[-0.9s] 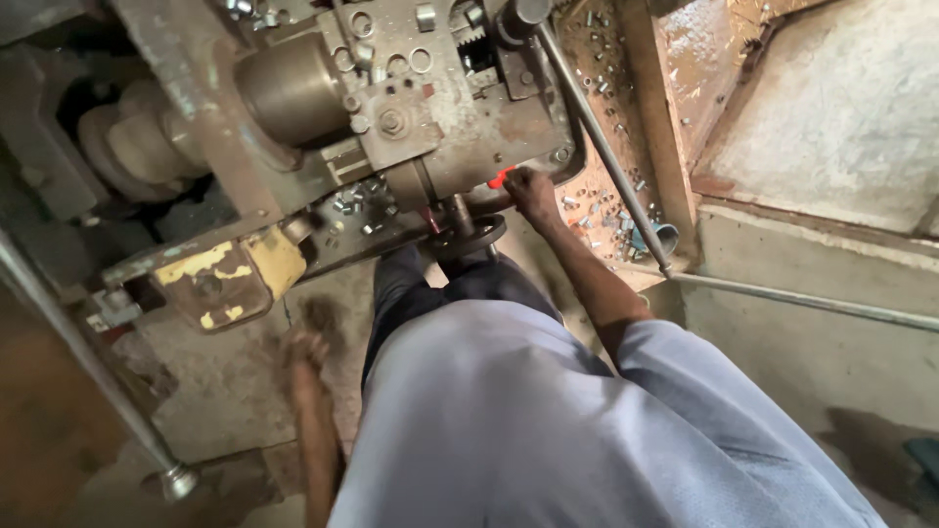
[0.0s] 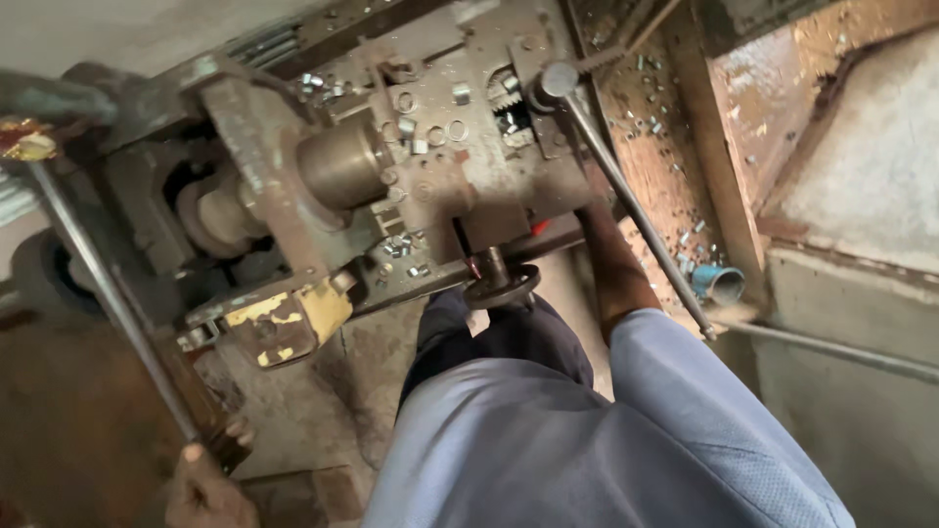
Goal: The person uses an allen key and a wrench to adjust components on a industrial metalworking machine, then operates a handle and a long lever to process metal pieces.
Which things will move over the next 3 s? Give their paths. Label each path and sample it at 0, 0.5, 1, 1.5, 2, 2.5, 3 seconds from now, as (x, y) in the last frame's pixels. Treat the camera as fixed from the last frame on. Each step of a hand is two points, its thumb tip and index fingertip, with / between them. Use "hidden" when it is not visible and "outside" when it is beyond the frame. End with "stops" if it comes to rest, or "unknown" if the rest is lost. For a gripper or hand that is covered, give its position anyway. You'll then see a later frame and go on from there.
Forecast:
short silver metal rod: hidden hidden (558, 251) (478, 135) (449, 139) (444, 142) (434, 108)
long steel machine lever: (111, 298) (137, 297) (152, 294) (150, 304) (154, 304) (157, 314) (150, 304)
left hand: (191, 447)/(221, 433) (200, 447)/(220, 430) (209, 448)/(217, 431) (201, 458)/(207, 431) (210, 460)/(212, 431) (214, 464)/(210, 437) (223, 459)/(215, 435)
right hand: (529, 187)/(535, 192) (583, 184)/(585, 179) (552, 287)/(559, 273) (497, 173)/(512, 147) (474, 178)/(475, 142) (472, 160)/(459, 137) (496, 105)/(489, 87)

